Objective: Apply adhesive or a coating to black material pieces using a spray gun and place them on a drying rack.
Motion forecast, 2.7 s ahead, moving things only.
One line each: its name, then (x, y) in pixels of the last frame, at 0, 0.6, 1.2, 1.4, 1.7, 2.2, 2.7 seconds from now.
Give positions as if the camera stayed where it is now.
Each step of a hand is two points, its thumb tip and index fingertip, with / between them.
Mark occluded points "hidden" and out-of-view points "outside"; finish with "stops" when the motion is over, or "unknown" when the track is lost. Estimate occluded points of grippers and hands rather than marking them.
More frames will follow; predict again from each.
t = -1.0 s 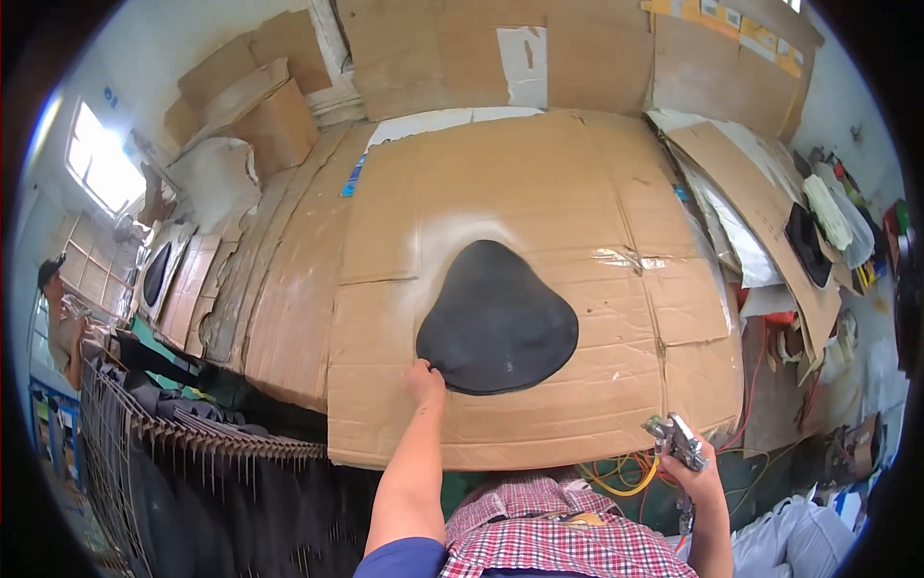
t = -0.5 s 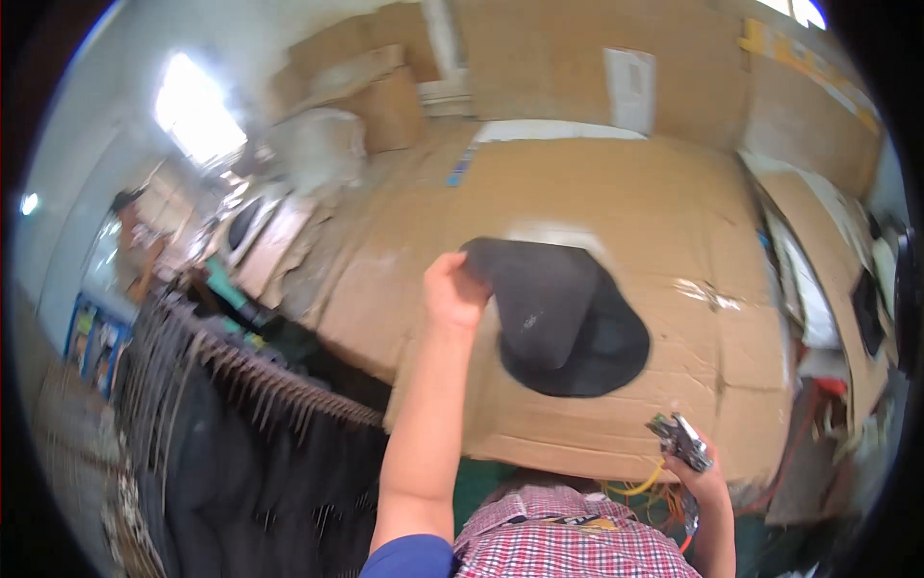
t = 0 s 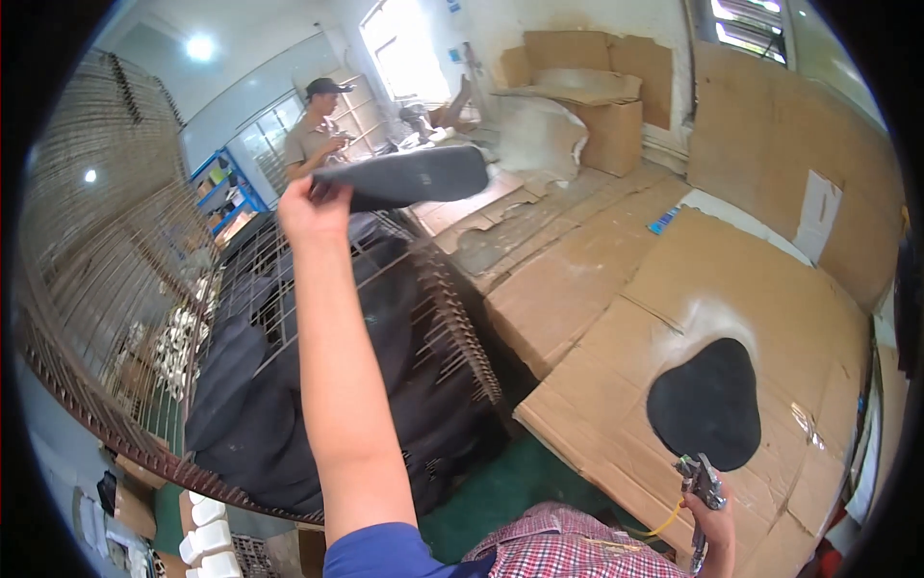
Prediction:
black saddle-shaped material piece: (404, 176) (325, 278) hidden hidden hidden hidden hidden
metal spray gun: (703, 481) (674, 466) (774, 538) (763, 572) outside outside (791, 556)
left hand: (314, 179)/(322, 168) (271, 323)/(276, 318) (425, 352)/(393, 330) (533, 352)/(519, 326) (553, 369)/(547, 352) (566, 389)/(566, 378) (625, 403)/(628, 398)
right hand: (687, 496)/(694, 473) (660, 488)/(664, 458) (751, 547)/(766, 524) outside/(763, 553) outside outside/(780, 570) (768, 564)/(793, 536)

